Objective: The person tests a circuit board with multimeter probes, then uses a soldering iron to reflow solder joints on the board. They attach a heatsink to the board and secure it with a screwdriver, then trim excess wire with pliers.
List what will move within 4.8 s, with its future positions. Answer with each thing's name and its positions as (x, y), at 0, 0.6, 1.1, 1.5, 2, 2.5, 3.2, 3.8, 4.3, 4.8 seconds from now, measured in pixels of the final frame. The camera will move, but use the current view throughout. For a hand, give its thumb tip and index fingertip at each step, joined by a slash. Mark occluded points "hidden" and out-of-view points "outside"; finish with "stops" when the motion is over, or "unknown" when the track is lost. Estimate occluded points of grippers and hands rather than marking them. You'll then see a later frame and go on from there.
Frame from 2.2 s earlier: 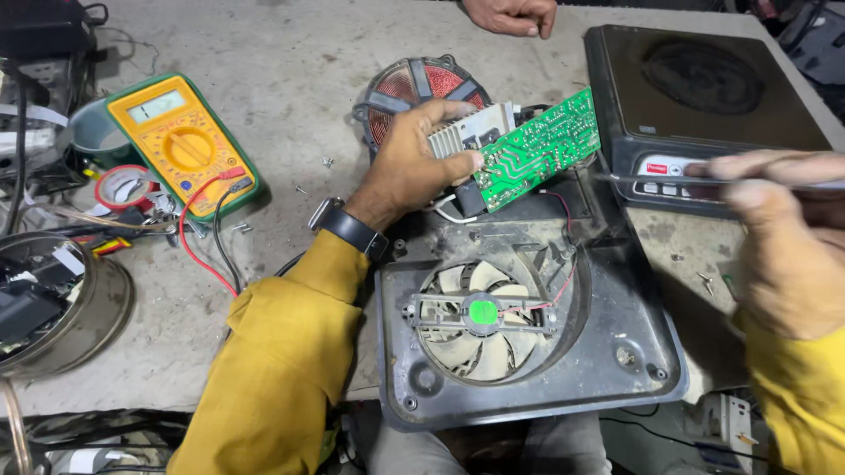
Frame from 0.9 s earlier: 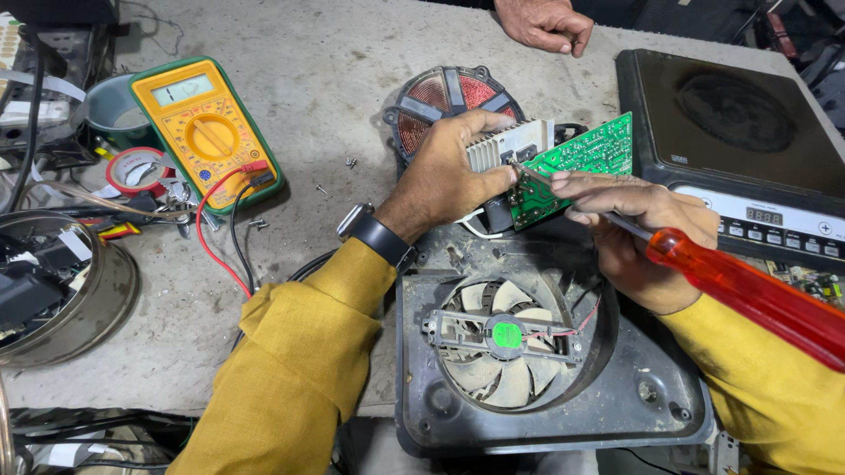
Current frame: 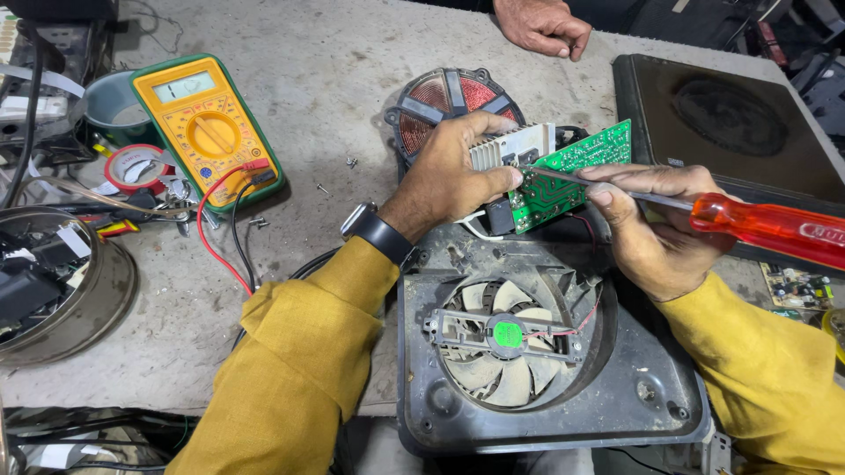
green circuit board with heatsink: (554, 172) (557, 164) (551, 166) (547, 173) (535, 182) (531, 181) (538, 187) (535, 183) (549, 178) (533, 187)
red-handled screwdriver: (706, 212) (653, 252) (668, 210) (673, 192) (668, 176) (649, 124) (671, 134) (667, 141) (589, 148) (660, 158)
right hand: (600, 185)/(610, 188) (570, 209)/(591, 209) (561, 189)/(602, 175) (565, 181)/(593, 162) (555, 165)/(571, 148) (549, 146)/(564, 142) (560, 142)/(568, 135) (580, 169)/(586, 143) (590, 155)/(589, 150) (550, 160)/(573, 155)

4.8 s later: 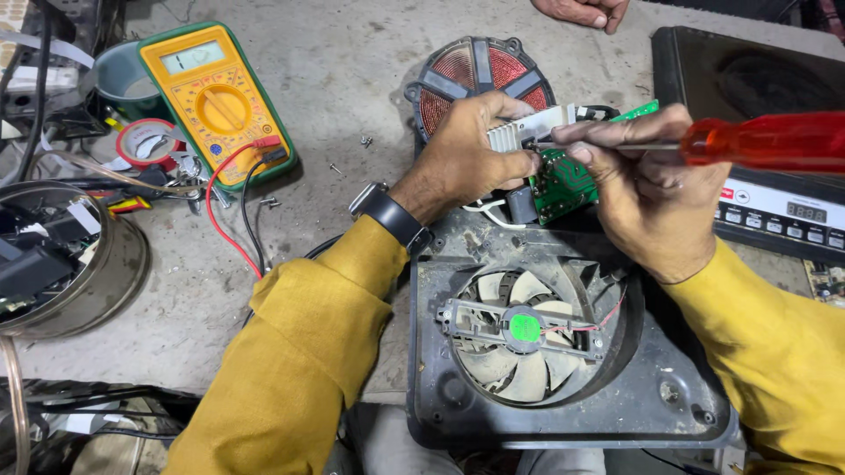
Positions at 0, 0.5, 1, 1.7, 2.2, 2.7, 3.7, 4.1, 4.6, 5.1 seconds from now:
green circuit board with heatsink: (557, 172) (637, 162) (652, 175) (599, 165) (589, 164) (580, 163) (575, 167) (582, 167) (562, 168) (559, 169)
red-handled screwdriver: (706, 142) (483, 103) (351, 79) (701, 10) (706, 98) (678, 113) (651, 128) (662, 129) (581, 222) (582, 213)
left hand: (540, 163)/(538, 122) (592, 175)/(592, 137) (618, 186)/(620, 156) (555, 168)/(553, 115) (527, 171)/(532, 120) (526, 167)/(532, 119) (543, 174)/(559, 101) (536, 165)/(551, 104) (529, 162)/(547, 107) (534, 163)/(552, 117)
right hand: (580, 142)/(606, 137) (505, 68)/(500, 54) (388, 148)/(375, 123) (618, 73)/(633, 54) (665, 103)/(677, 95) (655, 116)/(664, 113) (660, 128)/(663, 112) (679, 136)/(669, 100) (587, 211)/(592, 118) (573, 218)/(580, 137)

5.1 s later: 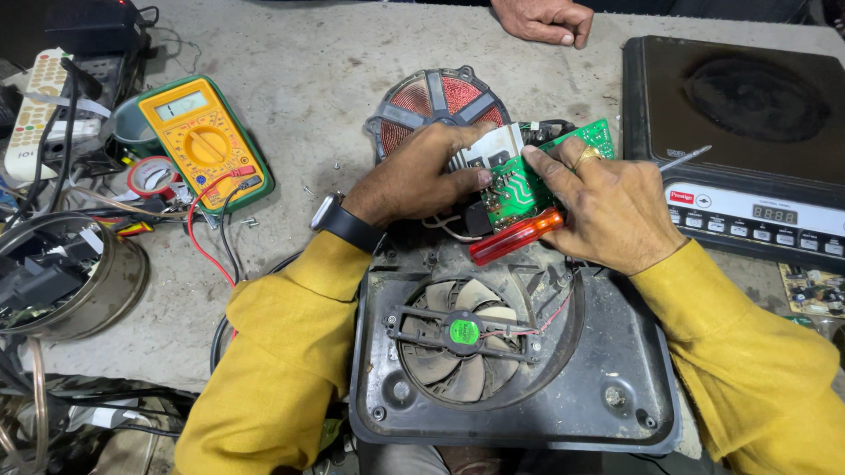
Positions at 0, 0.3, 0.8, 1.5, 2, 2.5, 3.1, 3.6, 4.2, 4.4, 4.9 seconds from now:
green circuit board with heatsink: (515, 182) (514, 182) (513, 179) (520, 177) (530, 168) (534, 168) (540, 160) (536, 160) (525, 172) (537, 173) (528, 181)
red-handled screwdriver: (541, 223) (543, 226) (544, 224) (549, 231) (544, 248) (530, 252) (524, 246) (525, 240) (543, 209) (623, 124) (590, 130)
left hand: (489, 178)/(504, 134) (493, 178)/(498, 130) (494, 161)/(499, 133) (500, 177)/(507, 162) (502, 175)/(502, 148) (498, 186)/(513, 155) (493, 181)/(505, 146) (498, 179)/(505, 143) (494, 177)/(502, 144) (493, 176)/(501, 144) (495, 175)/(507, 146)
right hand: (535, 228)/(532, 151) (534, 232)/(533, 149) (535, 231)/(531, 142) (543, 234)/(533, 143) (525, 237)/(518, 171) (520, 239)/(509, 175) (526, 261)/(507, 175) (520, 258)/(509, 172) (554, 217)/(554, 127) (611, 145)/(598, 122) (552, 159)/(554, 148)

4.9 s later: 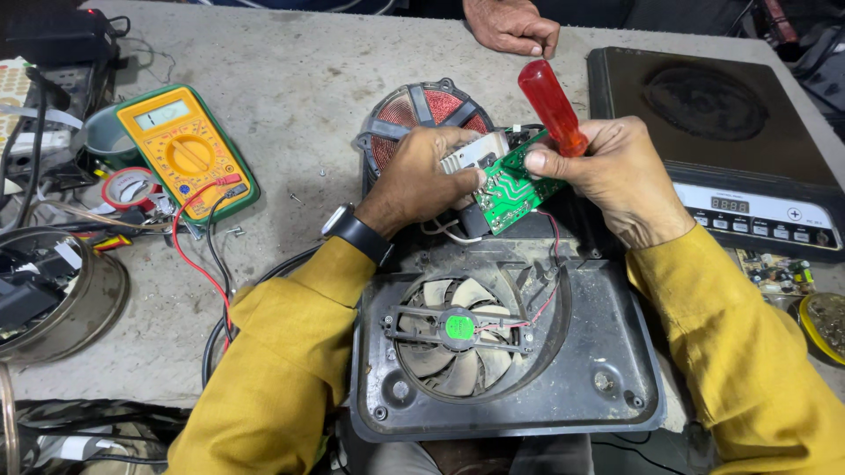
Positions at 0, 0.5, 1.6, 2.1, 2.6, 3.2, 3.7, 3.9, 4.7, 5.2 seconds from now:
red-handled screwdriver: (565, 132) (524, 147) (512, 150) (546, 137) (764, 123) (679, 150) (665, 150) (647, 166) (640, 180) (618, 163)
right hand: (532, 160)/(533, 150) (513, 163)/(513, 148) (500, 157)/(511, 121) (537, 143)/(551, 107) (770, 99)/(706, 126) (580, 150)/(591, 146) (567, 152)/(594, 152) (554, 164)/(582, 158) (534, 175)/(553, 159) (522, 157)/(531, 149)

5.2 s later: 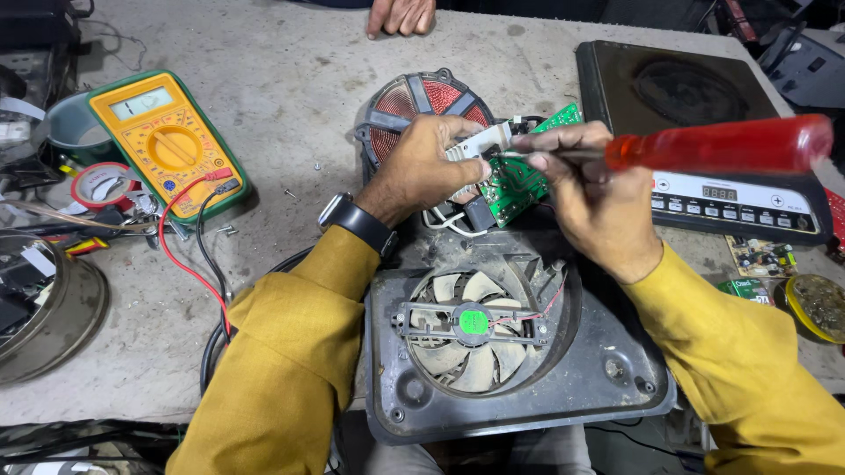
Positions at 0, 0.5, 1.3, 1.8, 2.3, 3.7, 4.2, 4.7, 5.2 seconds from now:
red-handled screwdriver: (631, 152) (638, 121) (633, 106) (638, 122) (633, 100) (620, 142) (625, 123) (564, 125) (651, 95)
left hand: (485, 170)/(494, 145) (485, 170)/(492, 147) (484, 170)/(492, 148) (485, 170)/(491, 148) (485, 170)/(493, 148) (488, 171)/(493, 144) (487, 173)/(493, 148) (502, 161)/(495, 130) (490, 143)/(491, 144)
right hand: (533, 147)/(541, 139) (538, 138)/(551, 135) (531, 135)/(546, 130) (542, 128)/(551, 122) (548, 123)/(561, 120) (531, 135)/(542, 132) (532, 136)/(542, 138) (547, 113)/(557, 114) (589, 108)/(712, 39)

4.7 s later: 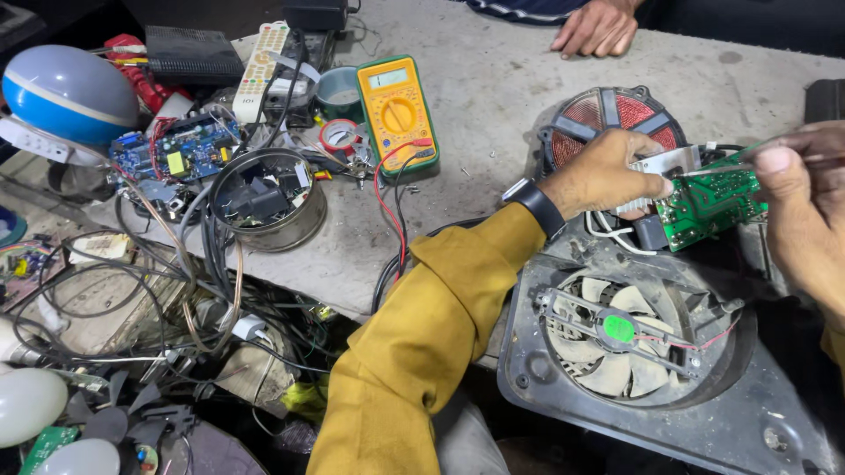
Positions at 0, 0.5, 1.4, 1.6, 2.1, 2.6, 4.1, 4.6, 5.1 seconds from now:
green circuit board with heatsink: (700, 195) (710, 197) (738, 196) (739, 198) (738, 198) (745, 200) (703, 200) (694, 213) (684, 228)
red-handled screwdriver: (779, 161) outside outside (836, 281) outside outside hidden hidden (836, 365)
left hand: (682, 188)/(681, 156) (675, 166)/(673, 168) (682, 203)/(694, 159) (676, 207)/(687, 160) (702, 173)/(710, 166) (701, 176)/(712, 164) (675, 168)/(672, 151) unknown
right hand: (763, 145)/(771, 149) (828, 145)/outside outside outside outside outside (732, 265)/(788, 173) unknown

